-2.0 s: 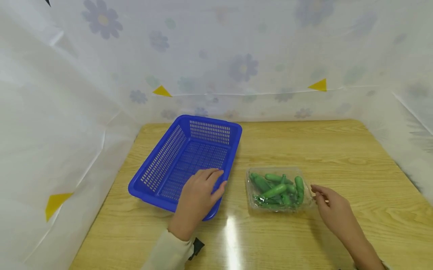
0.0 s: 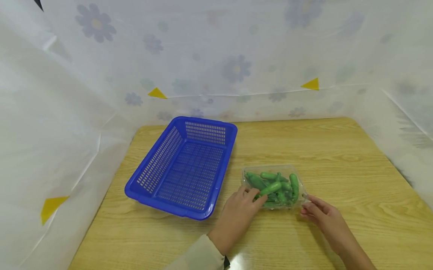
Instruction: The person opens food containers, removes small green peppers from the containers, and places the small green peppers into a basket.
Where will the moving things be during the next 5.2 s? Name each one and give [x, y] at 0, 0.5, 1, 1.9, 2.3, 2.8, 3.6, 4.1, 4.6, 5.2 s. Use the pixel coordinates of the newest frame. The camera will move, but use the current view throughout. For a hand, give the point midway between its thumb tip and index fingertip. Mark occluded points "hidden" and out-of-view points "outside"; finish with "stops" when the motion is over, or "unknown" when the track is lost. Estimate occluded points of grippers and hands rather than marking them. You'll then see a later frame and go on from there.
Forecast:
left hand: [263, 202] [261, 202] [262, 200] [262, 191] [264, 184] [263, 171] [259, 157] [251, 161] [234, 162] [211, 168]
right hand: [308, 199] [307, 200] [304, 198] [309, 202] [308, 202] [308, 203] [309, 205] [311, 205] [317, 196] [296, 192]

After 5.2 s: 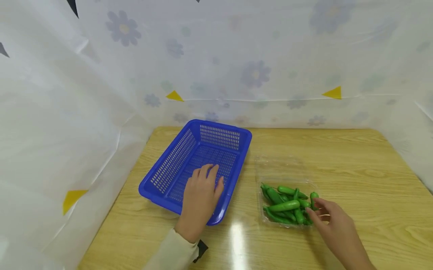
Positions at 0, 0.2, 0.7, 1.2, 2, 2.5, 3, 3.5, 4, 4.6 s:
blue plastic basket: [200, 171] [200, 171] [200, 171] [200, 171] [200, 172] [205, 180] stops
curved dark green pepper: [298, 210] [298, 210] [298, 210] [297, 209] [300, 200] [293, 193] [246, 200] [209, 201] [199, 214] [200, 219]
left hand: [223, 173] [215, 173] [185, 170] [159, 166] [158, 166] [160, 181] [161, 182] [163, 182] [163, 183] [163, 177]
right hand: [311, 204] [304, 204] [299, 208] [297, 210] [305, 206] [297, 198] [249, 204] [214, 207] [203, 217] [208, 224]

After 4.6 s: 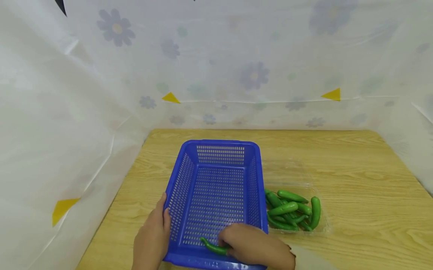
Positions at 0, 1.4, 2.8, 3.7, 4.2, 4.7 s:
right hand: [227, 255] [244, 222] [286, 212] [291, 206] [297, 206] [287, 209]

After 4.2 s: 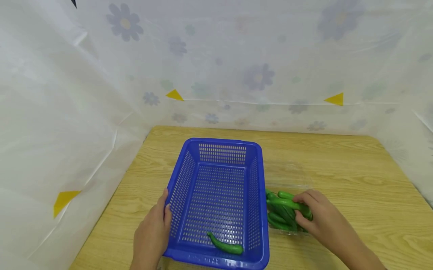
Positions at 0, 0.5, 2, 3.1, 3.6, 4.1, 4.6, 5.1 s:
light green pepper: [286, 203] [277, 204] [230, 219] [223, 228] [225, 230] stops
right hand: [297, 208] [288, 210] [240, 225] [233, 233] [236, 234] stops

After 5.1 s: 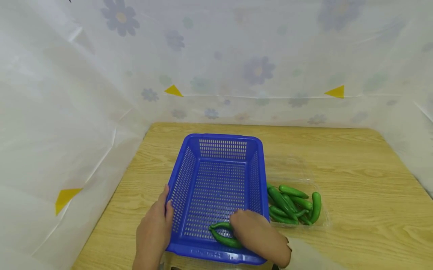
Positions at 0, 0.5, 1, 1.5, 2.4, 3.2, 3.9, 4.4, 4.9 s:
green pepper with hooked tip: [317, 207] [317, 207] [317, 207] [317, 207] [317, 207] [317, 204] [315, 202] [309, 202] [315, 200]
right hand: [239, 229] [231, 224] [233, 226] [248, 226] [287, 204] [316, 201] [317, 203] [310, 199] [312, 190]

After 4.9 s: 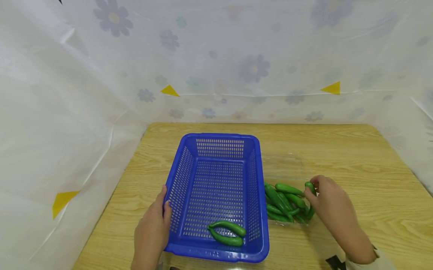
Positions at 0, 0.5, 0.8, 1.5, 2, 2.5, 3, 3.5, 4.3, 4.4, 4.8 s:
green pepper with hooked tip: [312, 197] [306, 188] [294, 185] [250, 190] [225, 197] [222, 207] [221, 209] [222, 210] [225, 212] stops
right hand: [310, 187] [304, 179] [291, 180] [245, 188] [220, 197] [217, 207] [217, 209] [217, 210] [216, 207] [215, 204] [237, 189]

